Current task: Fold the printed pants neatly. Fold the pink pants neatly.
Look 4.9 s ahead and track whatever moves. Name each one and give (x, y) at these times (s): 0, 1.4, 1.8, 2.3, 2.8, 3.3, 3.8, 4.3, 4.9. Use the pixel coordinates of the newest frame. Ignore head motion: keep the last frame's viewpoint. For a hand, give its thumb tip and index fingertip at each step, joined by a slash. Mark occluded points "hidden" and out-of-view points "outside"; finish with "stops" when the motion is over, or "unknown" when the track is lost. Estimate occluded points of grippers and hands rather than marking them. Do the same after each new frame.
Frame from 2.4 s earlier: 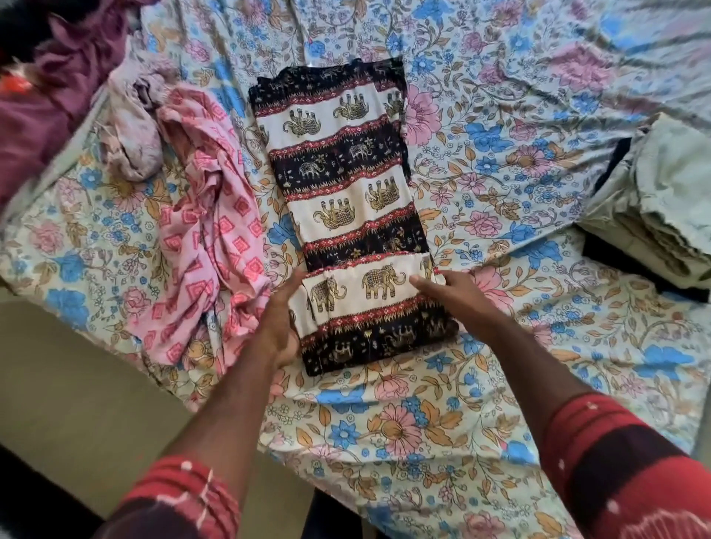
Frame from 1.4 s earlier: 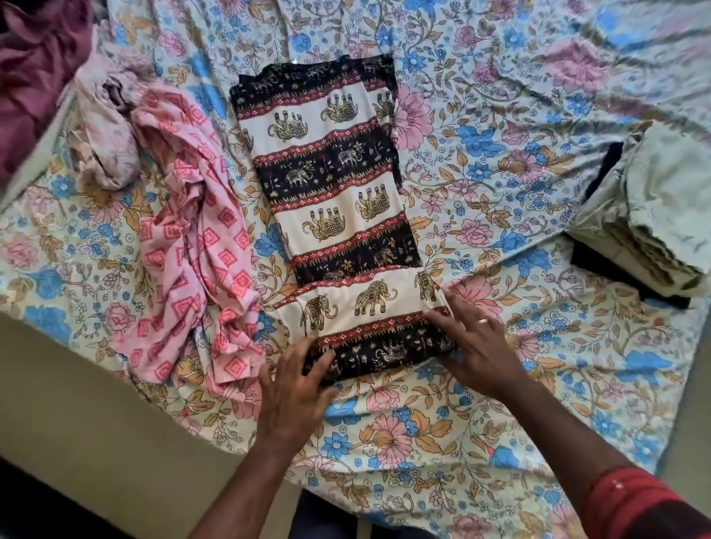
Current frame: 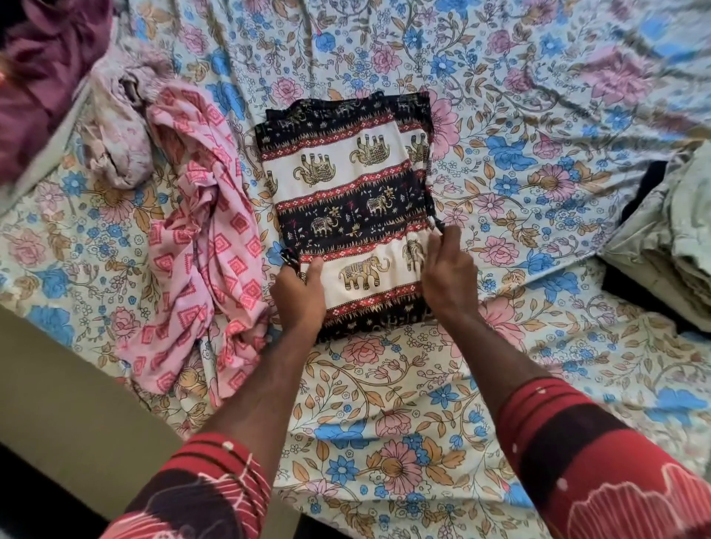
elephant print pants: (350, 217) (364, 238) (359, 228) (353, 222) (398, 221) (685, 226) (702, 226) (710, 223) (710, 223)
left hand: (316, 257)/(306, 273) (288, 211)/(296, 213) (304, 209)/(260, 196) (331, 231)/(269, 228) (379, 225)/(363, 219) (678, 227)/(676, 203) (692, 216)/(667, 180) (574, 213)/(565, 216) (156, 251)/(155, 257)
right hand: (437, 235)/(442, 233) (433, 190)/(422, 204) (403, 196)/(420, 176) (386, 205)/(427, 218) (462, 229)/(480, 209) outside outside (635, 226)/(640, 220) (229, 241)/(217, 240)

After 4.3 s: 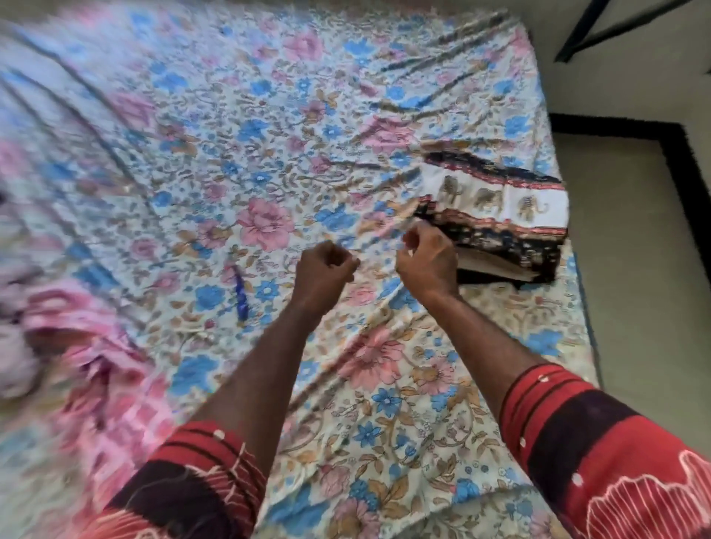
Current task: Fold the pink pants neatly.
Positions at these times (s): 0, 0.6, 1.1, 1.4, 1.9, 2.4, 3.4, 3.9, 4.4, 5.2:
pink diamond-patterned pants: (100, 389) (100, 389) (113, 414) (90, 424) (106, 424) (117, 432) (119, 445) (55, 399) (100, 330) outside
left hand: (356, 260)/(351, 266) (44, 449)/(44, 455) (46, 449)/(49, 447) (42, 431)/(20, 404) (17, 447)/(10, 426) (43, 492)/(49, 443) (61, 446)/(23, 409) outside outside outside
right hand: (404, 248)/(404, 243) (111, 406)/(102, 409) (106, 399)/(88, 393) (67, 399)/(41, 402) (128, 391)/(137, 385) (113, 390)/(104, 364) (82, 390)/(85, 397) (84, 285)/(111, 278) (138, 190)/(165, 191) outside

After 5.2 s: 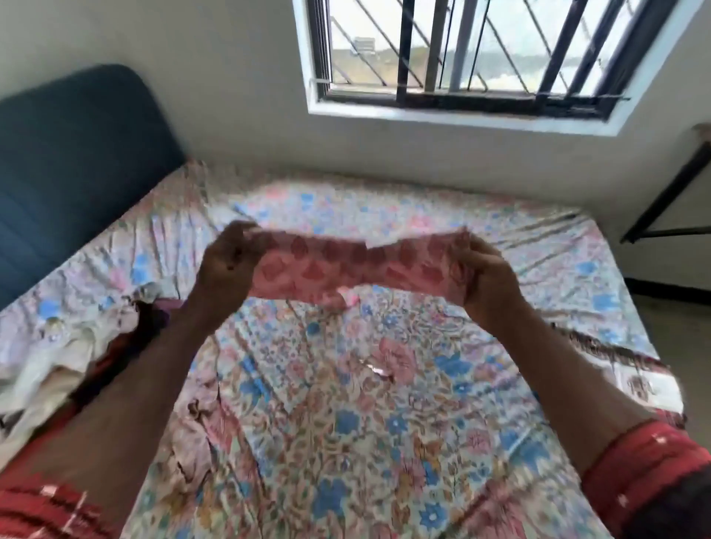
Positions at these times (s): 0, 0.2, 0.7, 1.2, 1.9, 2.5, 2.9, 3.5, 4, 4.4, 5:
pink diamond-patterned pants: (355, 270) (374, 382) (391, 488) (398, 497) (359, 501) (341, 493) (340, 494) (367, 491) (362, 465) (361, 424) (342, 414)
left hand: (263, 239)/(263, 238) (283, 404)/(289, 396) outside outside outside outside outside (387, 421)/(384, 420) (397, 376)/(403, 385) (377, 329)/(383, 332) (302, 325)/(309, 332)
right hand: (445, 245)/(437, 244) (440, 398)/(434, 394) outside outside outside outside outside (430, 401)/(423, 393) (455, 354)/(455, 345) (387, 329)/(390, 319) (344, 319)/(344, 329)

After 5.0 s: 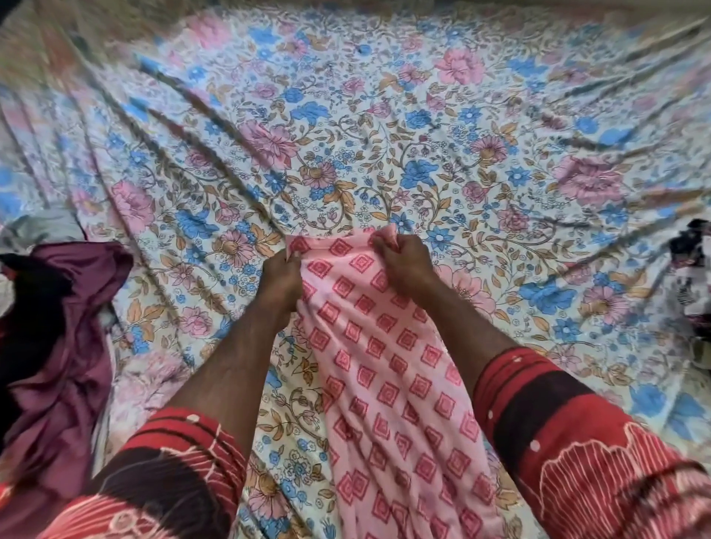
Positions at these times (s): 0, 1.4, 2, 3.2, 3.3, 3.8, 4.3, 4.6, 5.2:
pink diamond-patterned pants: (394, 389) (393, 445) (397, 471) (410, 506) (411, 510) (414, 519) (414, 509) outside (393, 453)
left hand: (304, 255)/(315, 264) (367, 483)/(362, 473) outside outside outside outside outside outside (364, 520)/outside
right hand: (375, 238)/(375, 254) (435, 409)/(434, 394) (465, 484)/(462, 453) outside outside outside outside outside (461, 510)/(462, 515)

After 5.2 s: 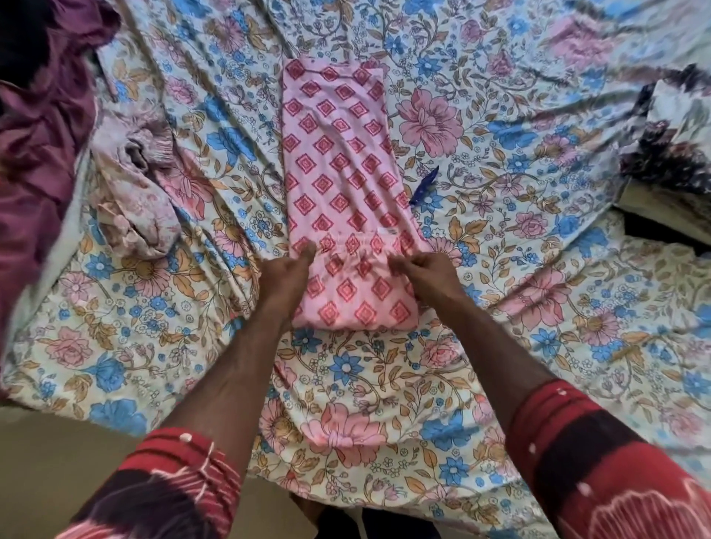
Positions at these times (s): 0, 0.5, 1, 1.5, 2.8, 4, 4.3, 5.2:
pink diamond-patterned pants: (347, 206) (347, 194) (347, 201) (348, 212) (341, 264) (353, 202) (347, 204) (351, 196)
left hand: (313, 249)/(317, 272) (308, 253)/(308, 262) (300, 272)/(296, 287) (317, 332)/(301, 303) (280, 275)/(288, 287) (297, 229)/(300, 235) (298, 225)/(285, 228) (322, 162)/(321, 157)
right hand: (393, 261)/(394, 273) (398, 256)/(401, 252) (407, 270)/(412, 264) (399, 334)/(413, 297) (425, 292)/(420, 291) (401, 221)/(404, 229) (398, 218)/(412, 216) (365, 154)/(360, 152)

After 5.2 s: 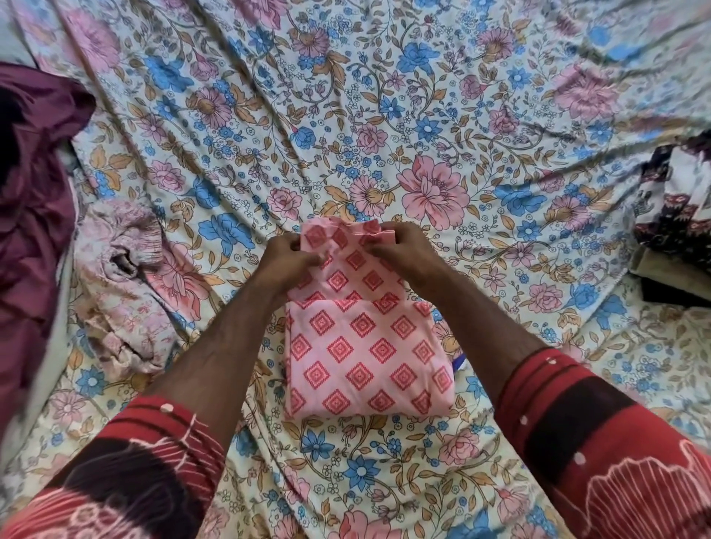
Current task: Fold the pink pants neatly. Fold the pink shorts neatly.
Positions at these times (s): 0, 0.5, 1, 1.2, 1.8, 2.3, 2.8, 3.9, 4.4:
pink diamond-patterned pants: (361, 328) (351, 369) (356, 381) (353, 384) (531, 377) outside outside outside hidden
blue pen: (458, 362) (458, 362) hidden hidden hidden hidden outside hidden hidden
left hand: (323, 256)/(321, 247) (281, 378)/(287, 353) (325, 357)/(316, 363) (315, 369)/(317, 370) (440, 345)/(418, 325) outside outside (518, 283)/(503, 297) (151, 352)/(143, 366)
right hand: (369, 246)/(363, 243) (388, 405)/(382, 387) (389, 354)/(402, 347) (386, 366)/(396, 361) (522, 350)/(526, 324) outside outside (540, 295)/(537, 293) (223, 320)/(231, 324)

